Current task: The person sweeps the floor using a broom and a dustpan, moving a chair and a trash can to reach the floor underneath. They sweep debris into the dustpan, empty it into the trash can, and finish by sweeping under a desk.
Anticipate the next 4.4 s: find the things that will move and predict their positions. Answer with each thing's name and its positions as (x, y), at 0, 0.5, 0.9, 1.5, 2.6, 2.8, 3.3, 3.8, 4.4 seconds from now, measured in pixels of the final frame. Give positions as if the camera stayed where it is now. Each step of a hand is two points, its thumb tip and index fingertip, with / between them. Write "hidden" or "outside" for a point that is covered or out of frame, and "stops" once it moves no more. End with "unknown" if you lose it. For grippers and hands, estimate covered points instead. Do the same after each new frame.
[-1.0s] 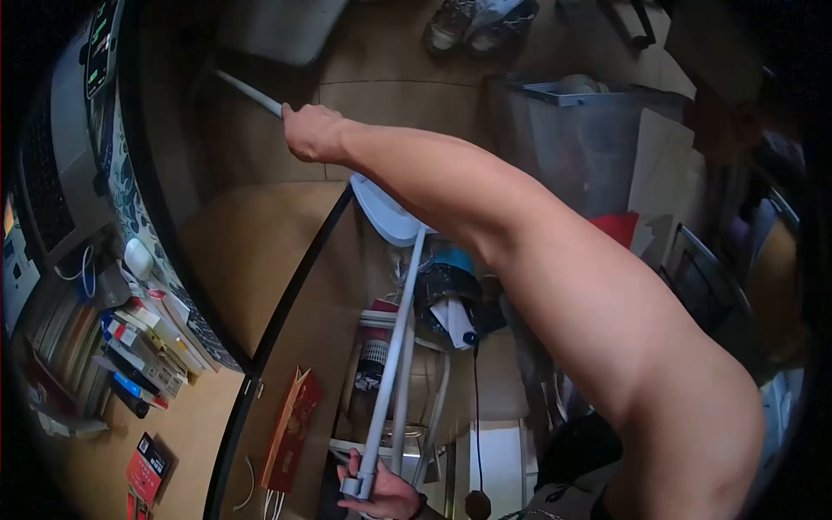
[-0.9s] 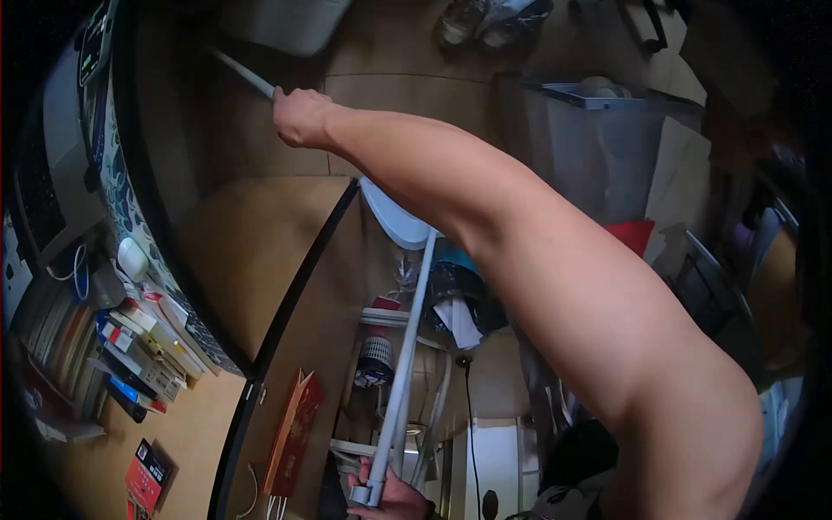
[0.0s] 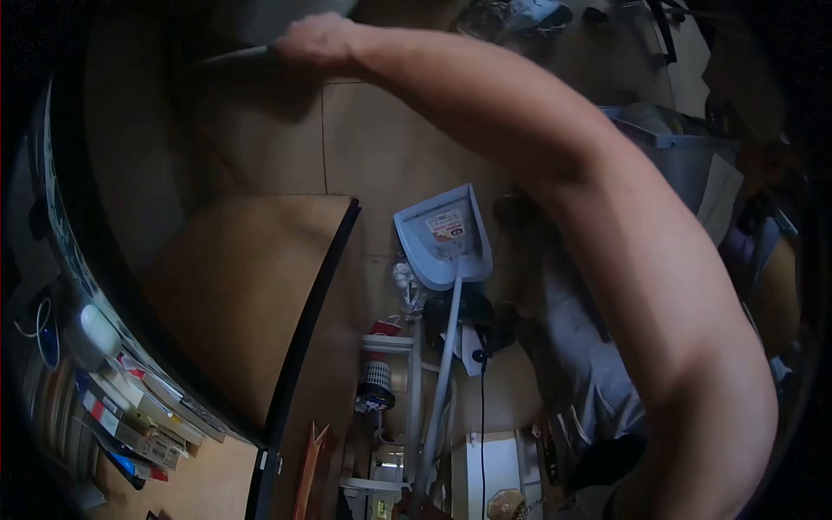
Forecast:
broom with pale blue handle: (231, 56) (239, 51) (255, 82) (240, 136) (315, 207) (239, 132) (407, 251) (372, 244) (337, 271)
pale blue long-handled dustpan: (451, 260) (453, 242) (457, 248) (462, 294) (447, 280) (439, 293) (452, 317) (449, 367) (465, 395)
thin red stick: (224, 161) (224, 161) (224, 161) (224, 161) (224, 161) (224, 161) (262, 289) (288, 282) (312, 299)
left hand: (379, 498)/(383, 475) (392, 488)/(400, 467) (400, 491)/(409, 472) (417, 480)/(424, 467) (421, 494)/(435, 469) (425, 489)/(441, 466) (424, 494)/(438, 468) (444, 488)/(453, 464) (444, 486)/(452, 467)
right hand: (292, 62)/(288, 61) (320, 69)/(311, 66) (316, 119)/(317, 115) (303, 160)/(307, 162) (465, 286)/(485, 284) (306, 162)/(317, 154) (551, 342)/(565, 335) (521, 301)/(526, 286) (473, 290)/(480, 278)

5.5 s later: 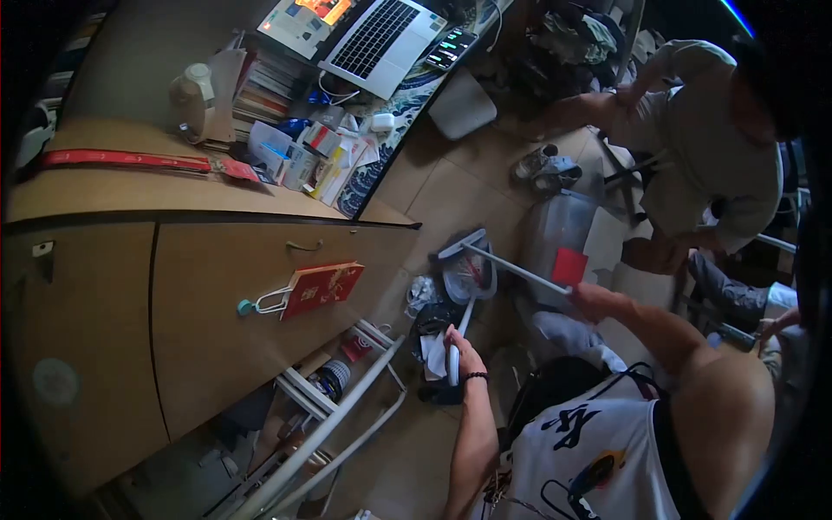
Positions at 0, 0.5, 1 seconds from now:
pale blue long-handled dustpan: (468, 283) (478, 293) (469, 317)
thin red stick: (473, 270) (483, 274) (475, 296)
left hand: (451, 329)/(451, 326) (456, 383)/(468, 375) (474, 352)/(461, 349)
right hand: (572, 304)/(573, 302) (528, 307)/(532, 307) (558, 314)/(560, 315)

